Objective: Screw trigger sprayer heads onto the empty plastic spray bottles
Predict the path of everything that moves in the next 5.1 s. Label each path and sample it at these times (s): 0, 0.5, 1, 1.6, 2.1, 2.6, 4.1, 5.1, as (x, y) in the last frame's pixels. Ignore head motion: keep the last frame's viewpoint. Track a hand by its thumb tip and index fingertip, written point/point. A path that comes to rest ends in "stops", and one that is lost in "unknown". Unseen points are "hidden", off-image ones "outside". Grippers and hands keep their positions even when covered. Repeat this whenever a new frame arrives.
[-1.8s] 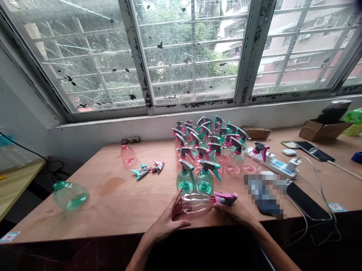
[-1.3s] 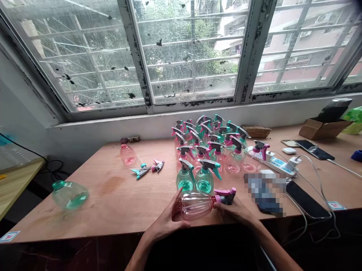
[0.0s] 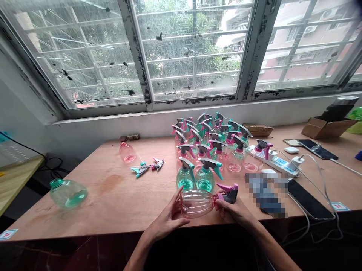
right hand: (217, 199)/(217, 197) (216, 199)/(216, 198) (216, 200)/(218, 198) (216, 200)/(216, 197) (215, 200)/(211, 190) (216, 199)/(216, 197) stops

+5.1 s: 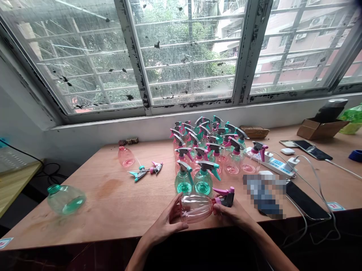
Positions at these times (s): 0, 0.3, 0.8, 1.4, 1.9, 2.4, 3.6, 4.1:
left hand: (187, 227)/(184, 192) (186, 225)/(183, 191) (187, 227)/(183, 191) (188, 227)/(184, 191) (187, 227)/(189, 194) (184, 220)/(190, 197) (184, 222)/(188, 194) (188, 228)/(186, 193)
right hand: (213, 204)/(214, 202) (213, 205)/(213, 201) (214, 204)/(215, 205) (214, 203)/(216, 210) (218, 201)/(218, 203) (214, 207)/(213, 199) (215, 208)/(214, 197) (215, 205)/(215, 202)

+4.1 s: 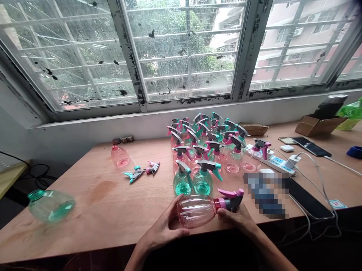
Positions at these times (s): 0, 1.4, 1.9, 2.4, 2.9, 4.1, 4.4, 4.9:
translucent pink plastic bottle: (196, 212) (195, 210) (196, 217) (198, 222) (201, 220) (236, 207) (237, 191) (225, 184)
pink and black trigger sprayer head: (232, 201) (230, 201) (229, 198) (239, 207) (243, 202) (270, 201) (245, 172) (228, 168)
left hand: (188, 234)/(185, 195) (183, 229)/(184, 192) (184, 235)/(188, 200) (173, 242)/(181, 199) (188, 268)/(177, 199) (202, 238)/(197, 202) (198, 237)/(200, 210) (180, 229)/(191, 224)
right hand: (217, 208)/(216, 204) (215, 209)/(211, 198) (217, 205)/(216, 203) (220, 212)/(218, 209) (225, 208)/(223, 214) (252, 196)/(256, 196) (233, 171)/(244, 176) (220, 170)/(227, 163)

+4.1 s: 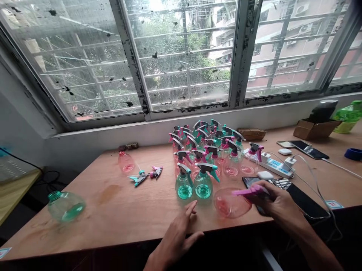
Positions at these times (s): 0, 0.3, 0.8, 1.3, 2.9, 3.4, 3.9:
translucent pink plastic bottle: (231, 203) (233, 188) (222, 180) (223, 176) stops
pink and black trigger sprayer head: (255, 193) (236, 169) (222, 165) stops
translucent green plastic bottle: (67, 206) (67, 206) (67, 206) (67, 206) (130, 210) (151, 201) (168, 221)
teal and grey trigger sprayer head: (139, 178) (139, 178) (139, 178) (139, 178) (167, 227) (201, 236) (278, 257)
left hand: (201, 235)/(196, 201) (198, 234)/(199, 208) (182, 225)/(191, 222) (122, 166)/(117, 163) (144, 210)/(119, 201) (158, 221)/(156, 183) (171, 249)/(175, 197)
right hand: (245, 193)/(250, 194) (228, 172)/(240, 177) (217, 171)/(224, 165) (223, 233)/(221, 223) (167, 247)/(159, 219) unknown

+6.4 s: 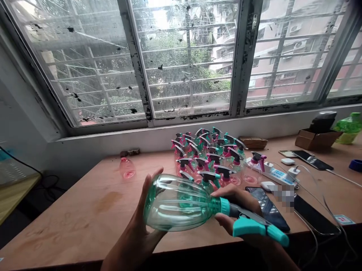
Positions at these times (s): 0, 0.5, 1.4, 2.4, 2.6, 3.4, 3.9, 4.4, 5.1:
translucent green plastic bottle: (179, 203) (180, 195) (186, 192) (180, 191) (177, 192) (177, 198) (180, 195) (180, 190) (180, 188)
teal and grey trigger sprayer head: (253, 222) (256, 218) (253, 201) (248, 211) (247, 213) (246, 213) (245, 200) (242, 204) (237, 195)
left hand: (172, 217)/(145, 176) (175, 207)/(155, 175) (168, 205)/(158, 192) (173, 211)/(156, 185) (172, 216)/(155, 189) (178, 229)/(159, 191) (177, 221)/(159, 190) (177, 212)/(158, 187) (175, 208)/(157, 180)
right hand: (212, 212)/(210, 200) (214, 215)/(219, 201) (219, 201)/(220, 192) (213, 208)/(216, 197) (210, 211)/(214, 199) (209, 212)/(213, 197) (213, 201)/(214, 194) (211, 202)/(215, 193) (212, 198)/(212, 191)

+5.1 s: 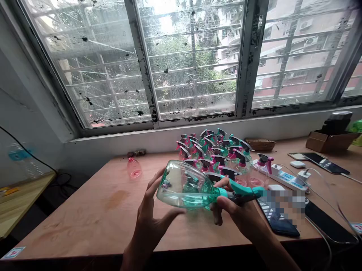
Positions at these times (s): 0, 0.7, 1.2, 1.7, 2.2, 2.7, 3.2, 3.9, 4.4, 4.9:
translucent green plastic bottle: (186, 187) (188, 189) (188, 187) (186, 190) (185, 199) (187, 196) (188, 191) stops
teal and grey trigger sprayer head: (242, 195) (249, 197) (248, 193) (252, 200) (254, 211) (256, 207) (258, 206) (255, 207) (257, 216) (254, 209)
left hand: (181, 206)/(164, 178) (176, 205)/(164, 184) (179, 205)/(164, 182) (181, 209)/(163, 184) (183, 232)/(157, 188) (182, 224)/(162, 188) (178, 210)/(163, 187) (180, 210)/(166, 183) (185, 215)/(166, 185) (176, 206)/(164, 186)
right hand: (217, 197)/(217, 191) (222, 198)/(219, 191) (222, 196)/(221, 191) (221, 203)/(222, 193) (220, 214)/(222, 201) (222, 207)/(223, 196) (222, 207)/(225, 197) (220, 207)/(223, 197) stops

